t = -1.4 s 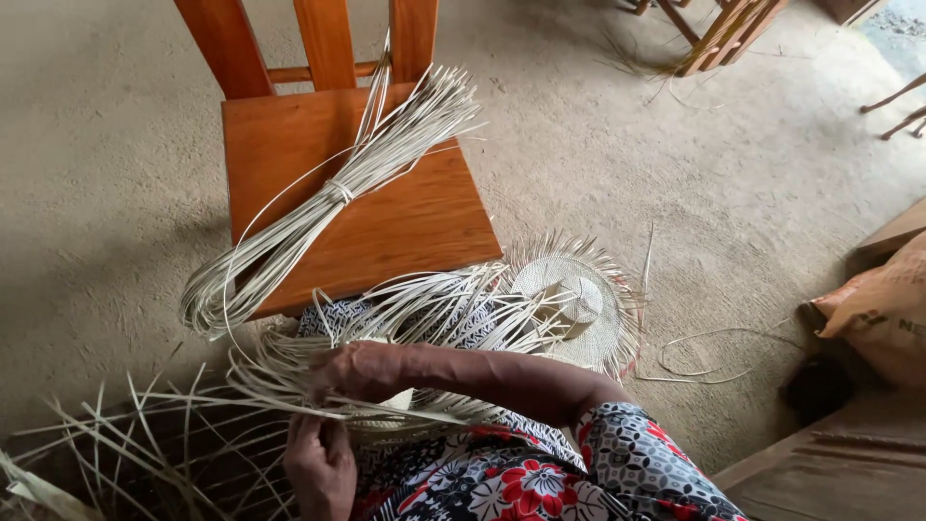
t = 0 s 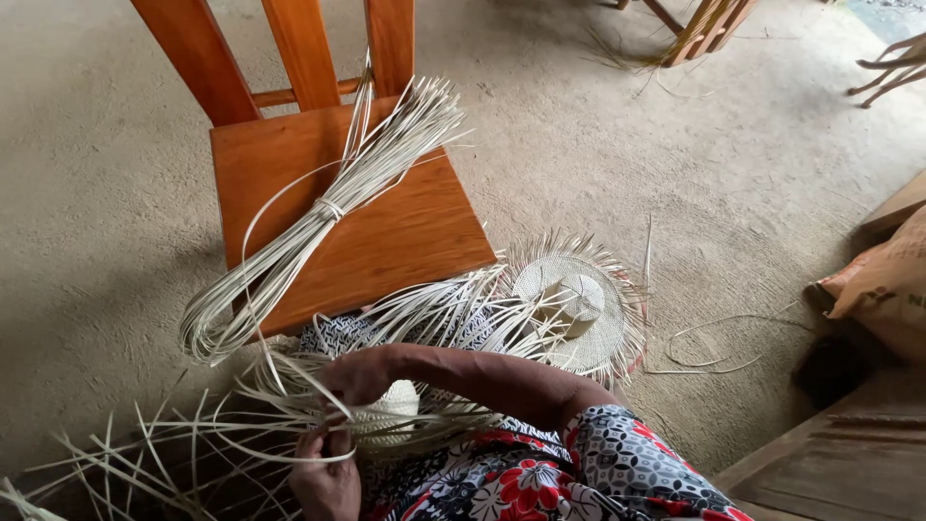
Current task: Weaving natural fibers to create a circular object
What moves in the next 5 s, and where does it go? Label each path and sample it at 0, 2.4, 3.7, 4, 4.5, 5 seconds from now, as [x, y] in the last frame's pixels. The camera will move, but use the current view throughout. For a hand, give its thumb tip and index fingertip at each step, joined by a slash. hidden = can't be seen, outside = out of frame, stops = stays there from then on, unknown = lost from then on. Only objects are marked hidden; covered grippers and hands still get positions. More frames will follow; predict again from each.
partly woven straw piece with long loose fibers: [385, 412] [376, 377] [377, 377] [383, 365] [390, 347] [398, 336]
left hand: [345, 429]/[339, 421] [336, 426]/[332, 413] [341, 382]/[355, 389] [356, 383]/[366, 389] [366, 371]/[373, 378] [358, 348]/[376, 356]
right hand: [340, 422]/[337, 414] [356, 430]/[349, 422] [433, 403]/[423, 380] [395, 424]/[384, 411] [384, 394]/[387, 378] [428, 370]/[414, 366]

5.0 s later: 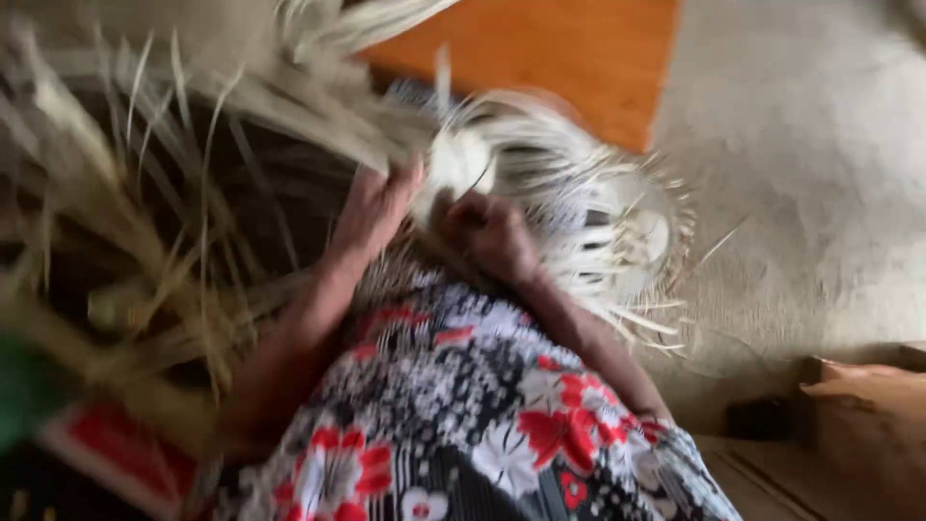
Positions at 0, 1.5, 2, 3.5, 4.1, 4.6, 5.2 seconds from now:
partly woven straw piece with long loose fibers: [454, 174] [463, 169] [453, 187] [469, 203] stops
tied bundle of pale fibers: [379, 20] [379, 20] [379, 20] [379, 20] [379, 20] outside outside
left hand: [415, 156]/[422, 177] [415, 183]/[418, 202] [442, 181]/[410, 236] [406, 59]/outside [494, 32]/outside outside [448, 24]/[438, 35]
right hand: [457, 227]/[447, 214] [469, 235]/[478, 221] [457, 266]/[466, 258] [513, 234]/[518, 215] [531, 245]/[535, 222] [558, 234]/[563, 222] [551, 235]/[554, 225]

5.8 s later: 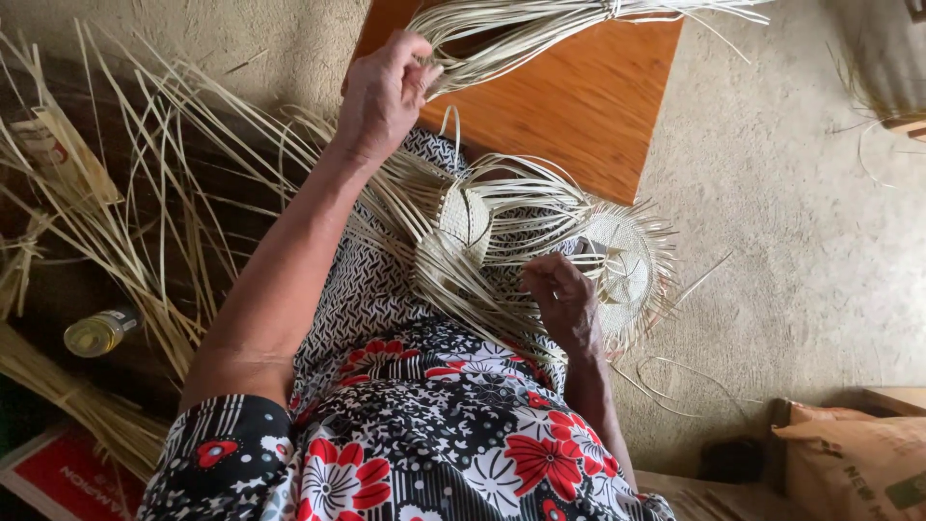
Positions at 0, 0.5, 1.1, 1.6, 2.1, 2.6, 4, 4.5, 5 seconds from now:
tied bundle of pale fibers: [609, 9] [605, 10] [631, 2] [617, 11] [601, 24] [594, 30] [627, 24] stops
single long pale fiber strand: hidden hidden hidden hidden hidden hidden hidden outside [366, 19]
left hand: [434, 59]/[427, 53] [449, 75]/[430, 85] [456, 89]/[440, 100] [418, 69]/[423, 68] [414, 89]/[413, 87] [399, 68]/[396, 72] [395, 27]/[396, 18] outside [496, 213]/[535, 205]
right hand: [524, 278]/[526, 270] [520, 277]/[521, 271] [504, 274]/[506, 264] [493, 273]/[495, 269] [478, 282]/[484, 273] [476, 282]/[477, 279] [487, 278]/[487, 279] [502, 272]/[498, 265] [562, 222]/[567, 190]

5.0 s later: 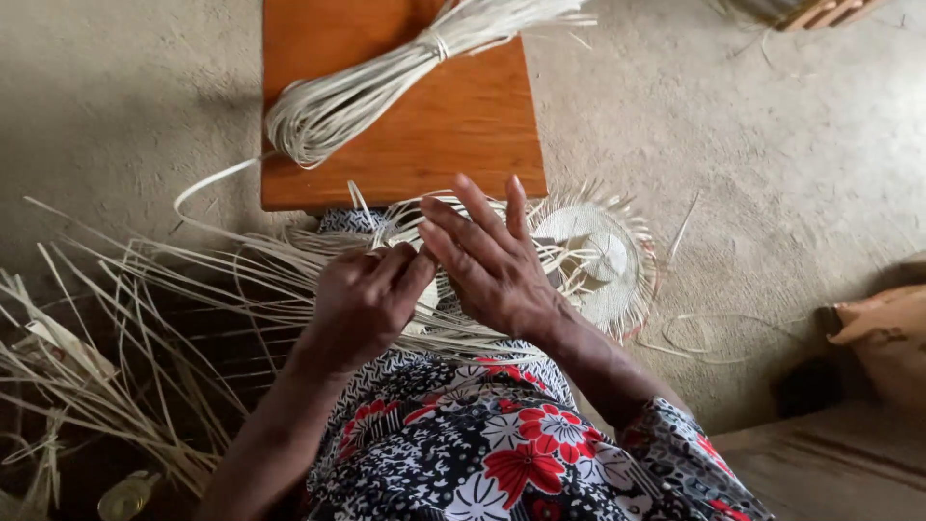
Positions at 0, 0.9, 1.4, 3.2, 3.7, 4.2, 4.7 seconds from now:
single long pale fiber strand: [195, 195] [188, 307] [306, 181] [477, 141] [406, 217] [402, 215] [360, 226]
left hand: [397, 269]/[428, 243] [273, 371]/[272, 364] [238, 361]/[260, 338] unknown
right hand: [449, 249]/[426, 227] [613, 164]/[601, 166] [575, 219]/[549, 202] [563, 246]/[546, 251] [456, 291]/[457, 304] [522, 307]/[514, 306] [593, 318]/[580, 315]

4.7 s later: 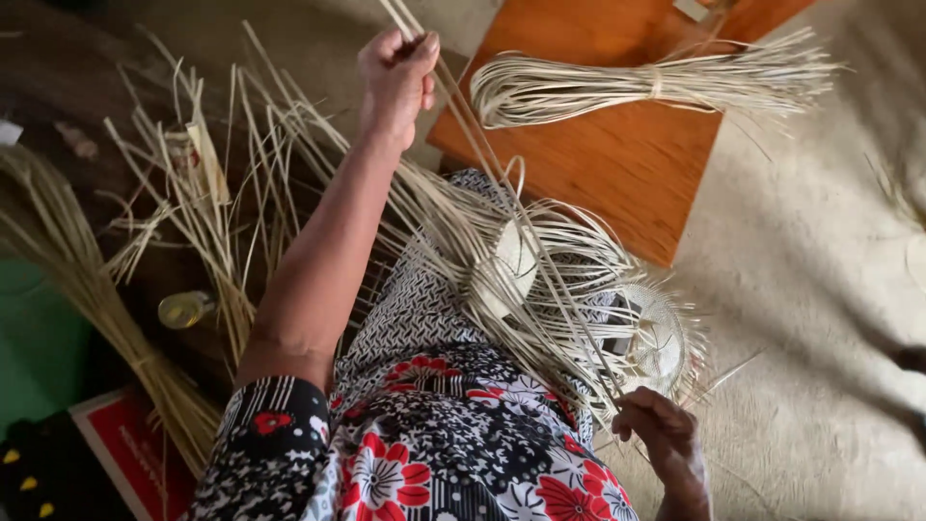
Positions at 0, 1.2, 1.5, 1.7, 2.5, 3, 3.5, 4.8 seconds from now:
single long pale fiber strand: [514, 203] [530, 227] [579, 209] [563, 216] [519, 242] [539, 241] [501, 265] [489, 236]
right hand: [627, 413]/[620, 402] [674, 393]/[671, 386] [655, 303]/[662, 300] [556, 253]/[553, 255] [513, 237]/[520, 254] [615, 237]/[624, 226] [487, 249]/[485, 264] [506, 261]/[509, 275]

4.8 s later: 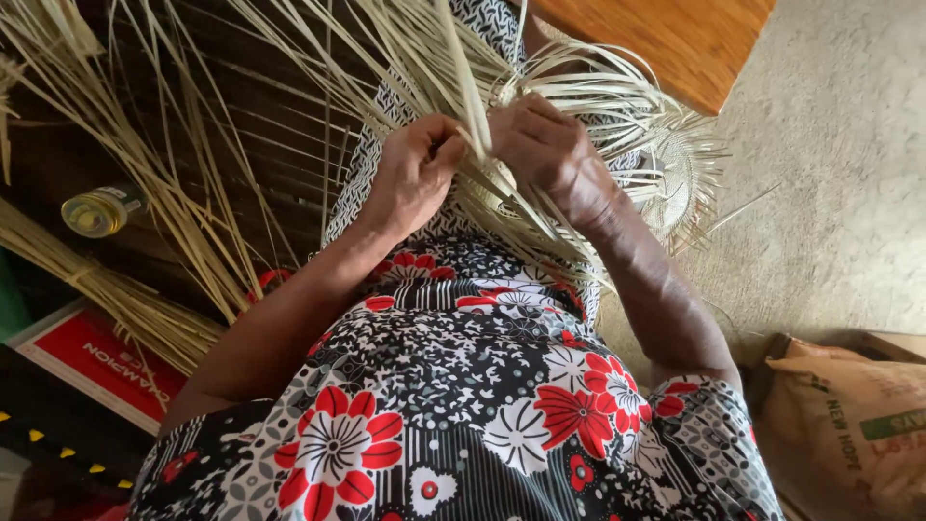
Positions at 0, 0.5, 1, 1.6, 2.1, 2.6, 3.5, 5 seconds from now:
partly woven straw piece with long loose fibers: [495, 152] [496, 165] [498, 160] [523, 139] [511, 154] [515, 149] [524, 132] [520, 147]
single long pale fiber strand: [466, 94] [392, 238] [353, 253] [364, 252] [364, 319] hidden hidden hidden
left hand: [469, 150]/[477, 154] [471, 151]/[480, 154] [484, 147]/[487, 151] [482, 144]/[493, 152] [407, 24]/[389, 44] outside [495, 147]/[472, 161] outside
right hand: [490, 131]/[494, 151] [483, 119]/[490, 137] [512, 148]/[511, 151] [509, 186]/[499, 180] [583, 252]/[555, 265] [659, 296]/[660, 293] [496, 187]/[501, 181] [570, 207]/[571, 202]

